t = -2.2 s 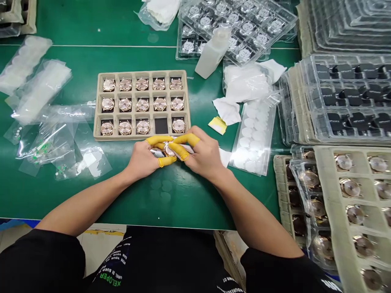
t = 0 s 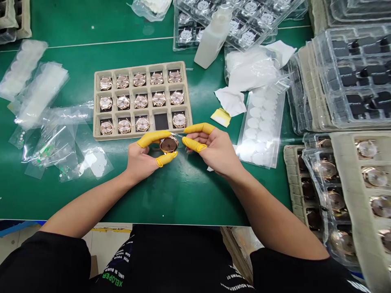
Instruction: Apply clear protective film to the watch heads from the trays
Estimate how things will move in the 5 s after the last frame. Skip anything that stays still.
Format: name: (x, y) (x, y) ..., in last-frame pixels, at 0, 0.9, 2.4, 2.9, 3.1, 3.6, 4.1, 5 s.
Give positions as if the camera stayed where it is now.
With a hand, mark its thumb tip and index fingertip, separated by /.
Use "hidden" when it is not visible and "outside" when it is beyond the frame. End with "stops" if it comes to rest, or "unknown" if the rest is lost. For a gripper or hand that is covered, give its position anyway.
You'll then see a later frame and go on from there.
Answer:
yellow and white pad: (221, 117) (221, 117) (221, 117) (221, 117) (221, 117) (221, 117) (222, 114) (195, 138)
right hand: (177, 146)/(183, 134) (187, 147)/(185, 149) (172, 148)/(176, 145) (172, 148)/(177, 145) (169, 148)/(175, 146) (217, 126)/(224, 118) (230, 122)/(231, 121) (199, 136)/(200, 133)

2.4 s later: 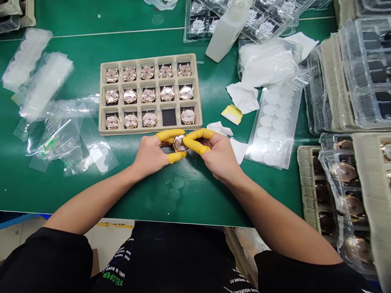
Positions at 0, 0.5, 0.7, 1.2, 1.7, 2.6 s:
yellow and white pad: (232, 114) (232, 114) (232, 114) (232, 114) (237, 110) (209, 134)
right hand: (181, 144)/(185, 141) (181, 144)/(186, 141) (178, 144)/(184, 142) (228, 123)/(235, 115) (242, 119)/(244, 118) (211, 132)/(211, 129)

